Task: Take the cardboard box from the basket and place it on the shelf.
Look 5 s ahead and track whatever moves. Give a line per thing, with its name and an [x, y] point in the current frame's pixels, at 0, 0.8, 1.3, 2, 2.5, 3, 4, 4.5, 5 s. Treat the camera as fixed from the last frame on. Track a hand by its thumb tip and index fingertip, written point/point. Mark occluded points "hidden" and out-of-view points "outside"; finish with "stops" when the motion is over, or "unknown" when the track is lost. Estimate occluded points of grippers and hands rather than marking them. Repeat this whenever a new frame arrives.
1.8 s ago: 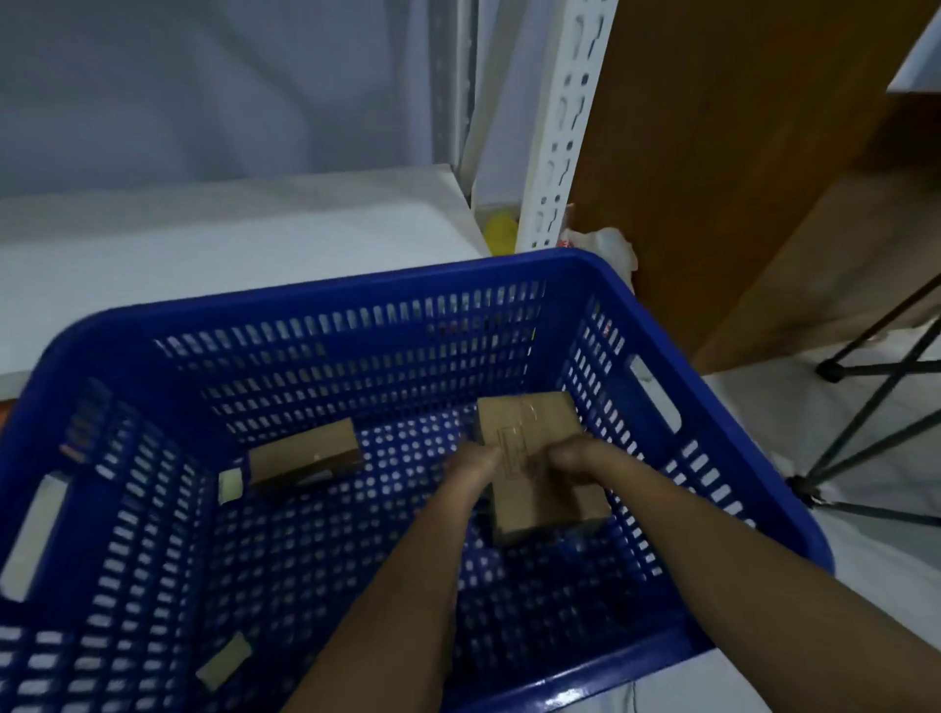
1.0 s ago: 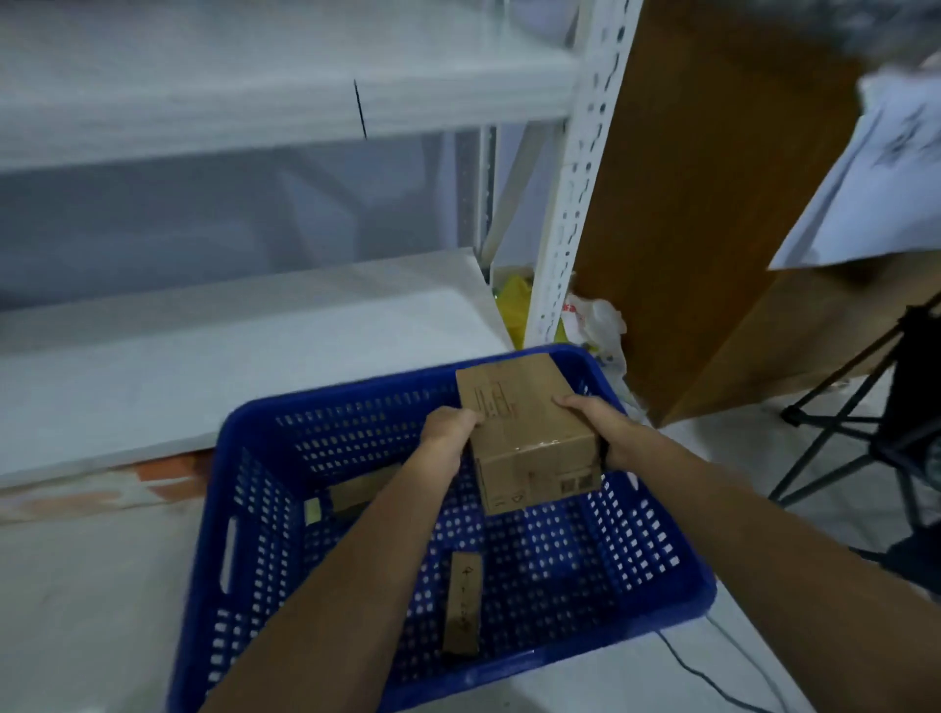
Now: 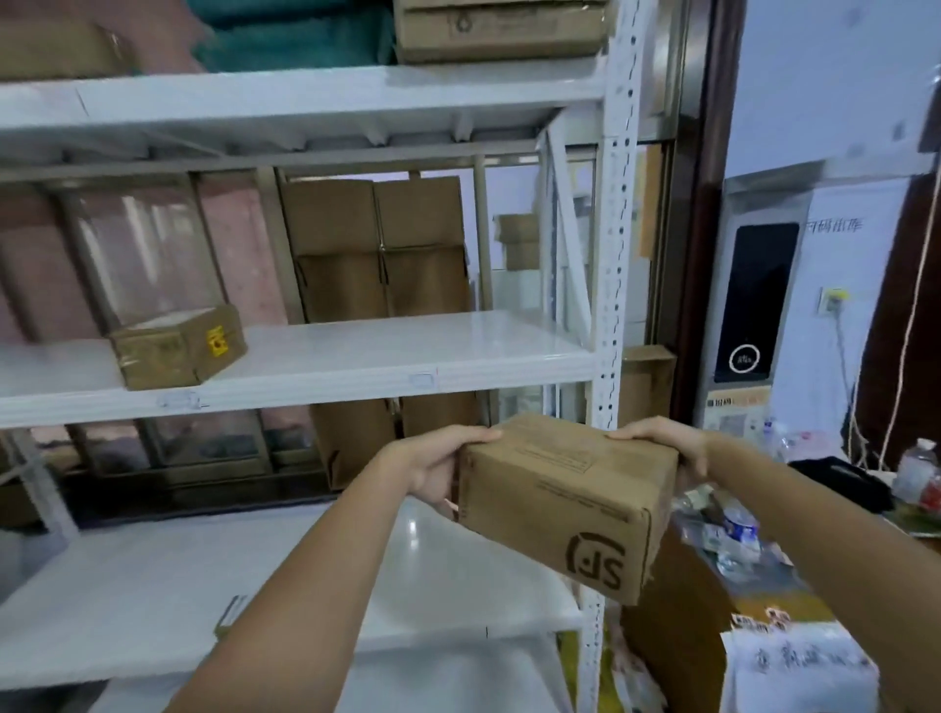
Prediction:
large SF cardboard box marked 3-4-3014: [568, 500] [473, 429] [421, 492] [404, 352] [406, 339] [370, 346] [410, 286] [407, 328] [407, 335]
left hand: [506, 438]/[507, 462] [415, 395]/[422, 432] [413, 377]/[433, 418] [356, 293]/[364, 357] [393, 281]/[375, 336] [436, 401]/[442, 283] [352, 256]/[372, 283] [359, 303]/[380, 326] [337, 373]/[338, 387]
right hand: [604, 442]/[599, 464] [543, 380]/[525, 415] [499, 367]/[484, 418] [483, 309]/[489, 354] [493, 330]/[483, 364] [486, 282]/[487, 343] [454, 253]/[449, 280] [444, 299]/[444, 323] [516, 334]/[516, 347]

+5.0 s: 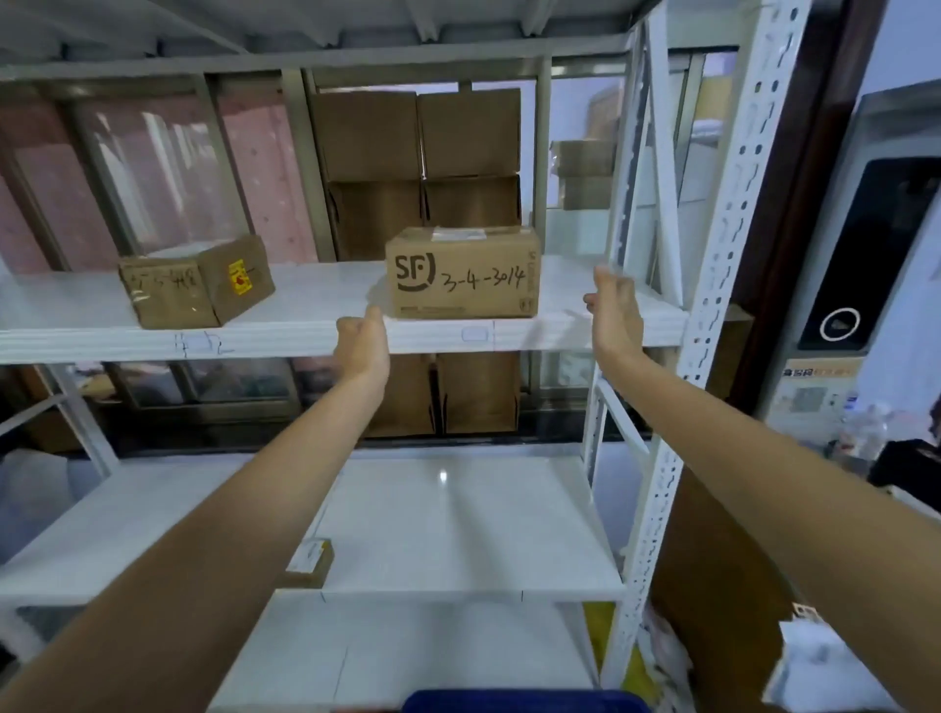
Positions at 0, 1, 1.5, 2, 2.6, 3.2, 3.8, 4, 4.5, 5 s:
small flat cardboard box marked 4-2-2009: hidden outside outside outside outside [543, 685] [569, 385] [563, 354] [426, 397] [37, 523]
left hand: [372, 313]/[373, 329] outside outside outside outside [520, 647]/[513, 652] [512, 351]/[506, 368] [504, 324]/[488, 341] [368, 374]/[363, 372] outside
right hand: [602, 274]/[593, 291] outside outside outside outside [570, 641]/[573, 651] [602, 348]/[602, 367] [599, 317]/[601, 336] [471, 351]/[474, 363] [111, 484]/[158, 486]

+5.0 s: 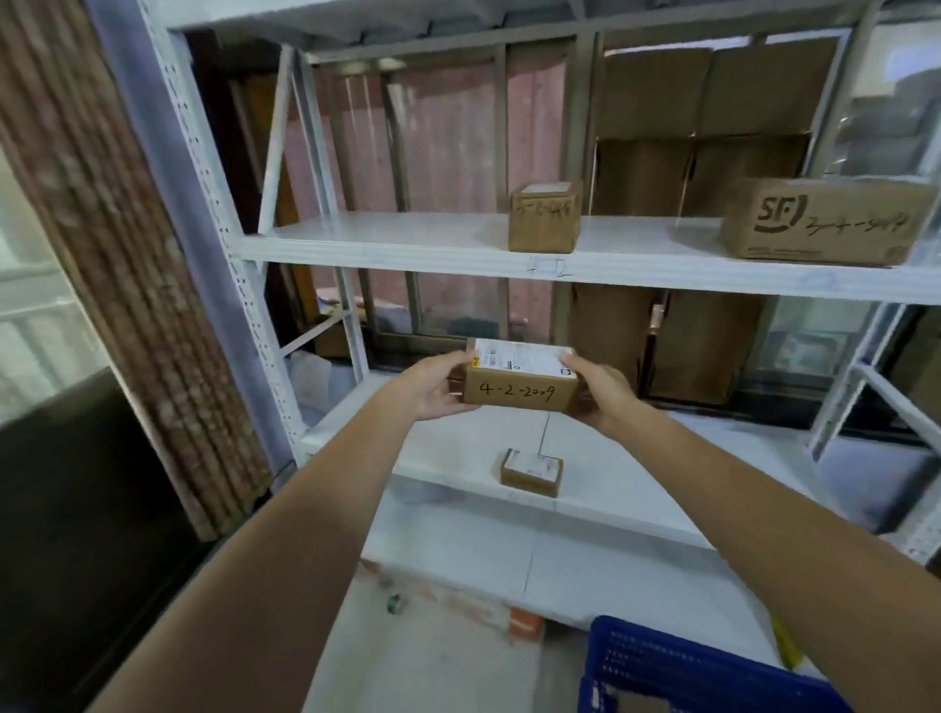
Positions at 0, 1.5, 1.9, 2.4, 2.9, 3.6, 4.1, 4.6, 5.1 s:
small flat cardboard box marked 4-2-2009: [519, 375] [405, 438] [406, 441] stops
left hand: [474, 361]/[478, 368] [382, 432]/[387, 438] [383, 437]/[386, 443] [403, 422]/[403, 421] [551, 472]/[550, 474] [696, 554]/[688, 557] [708, 592]/[708, 593] [665, 670]/[664, 677] [630, 682]/[609, 678]
right hand: [551, 360]/[556, 372] [425, 443]/[428, 449] [425, 448]/[431, 449] [463, 446]/[476, 443] [615, 507]/[638, 502] [798, 600]/[812, 596] [792, 620]/[801, 618] [737, 691]/[744, 686] [673, 704]/[680, 699]

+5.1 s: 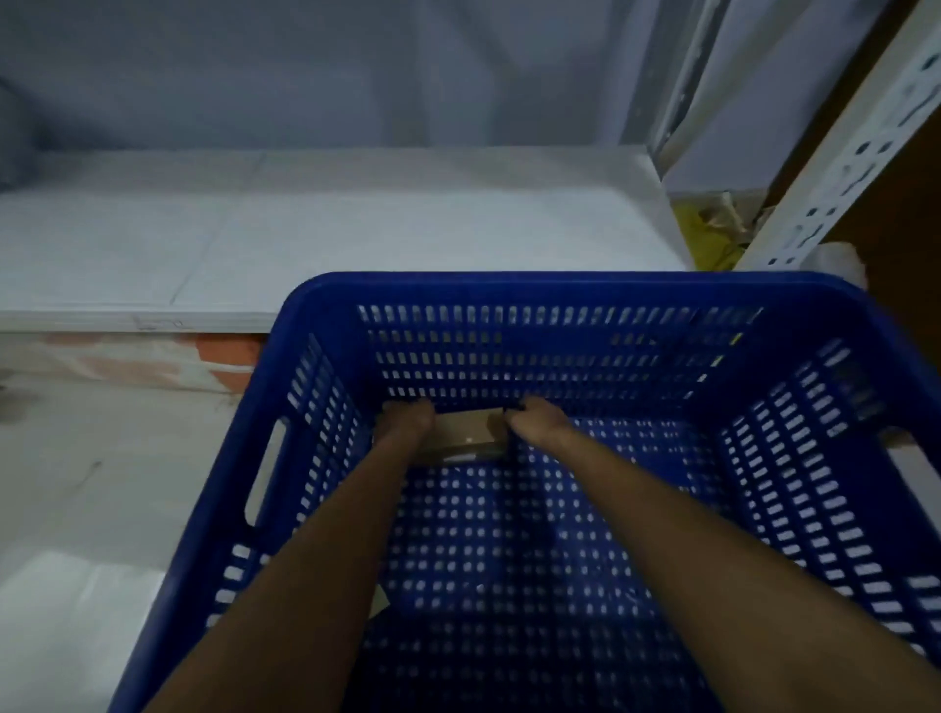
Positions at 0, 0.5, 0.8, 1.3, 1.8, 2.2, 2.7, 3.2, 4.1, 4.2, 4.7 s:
small cardboard box marked 3-2-5187: [460, 435] [492, 428] [592, 186] hidden hidden hidden hidden hidden hidden hidden hidden
left hand: [423, 399]/[392, 406] [431, 394]/[435, 410] [473, 137]/[466, 184] unknown
right hand: [505, 412]/[522, 403] [541, 379]/[557, 396] [686, 131]/[710, 151] unknown

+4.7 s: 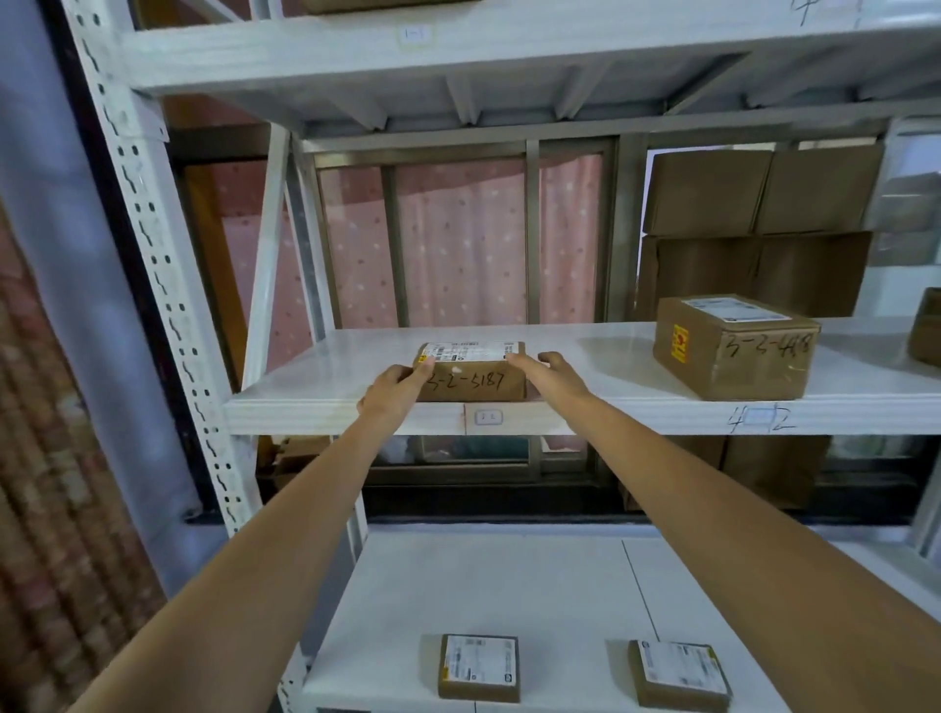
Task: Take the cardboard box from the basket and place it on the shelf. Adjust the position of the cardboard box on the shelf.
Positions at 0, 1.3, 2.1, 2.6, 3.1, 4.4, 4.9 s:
left hand: [428, 353]/[417, 374] outside/[302, 6] outside/[317, 29] outside outside [537, 248]/[519, 233] [424, 382]/[412, 384]
right hand: [508, 348]/[532, 355] outside outside/[497, 4] outside outside [621, 266]/[632, 230] [507, 391]/[522, 354]

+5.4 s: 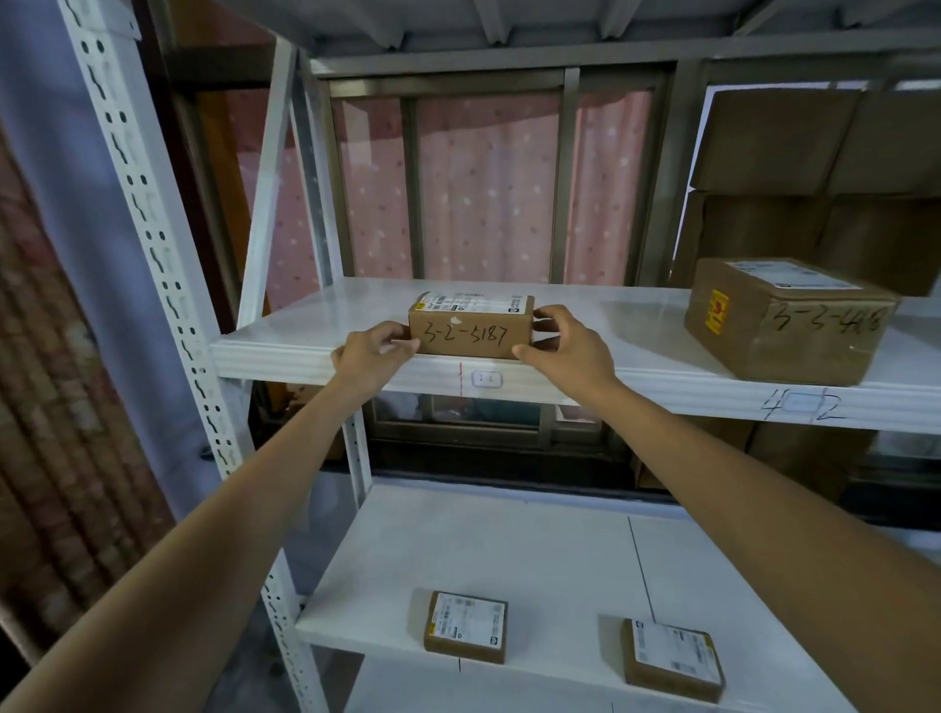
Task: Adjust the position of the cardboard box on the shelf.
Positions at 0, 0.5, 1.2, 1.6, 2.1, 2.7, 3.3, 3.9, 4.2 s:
small cardboard box marked 3-2-5187: [470, 325] [444, 322] stops
cardboard box with yellow sticker marked 3-3-4418: [790, 319] [790, 319] [769, 319] stops
left hand: [416, 335]/[411, 335] [638, 253]/[626, 238] [754, 372]/[724, 356] [739, 369]/[710, 355] [735, 367]/[710, 352] outside outside outside outside
right hand: [511, 346]/[532, 313] [710, 256]/[738, 216] [838, 370]/[835, 345] [832, 361]/[829, 341] [869, 391]/[862, 344] outside outside outside outside

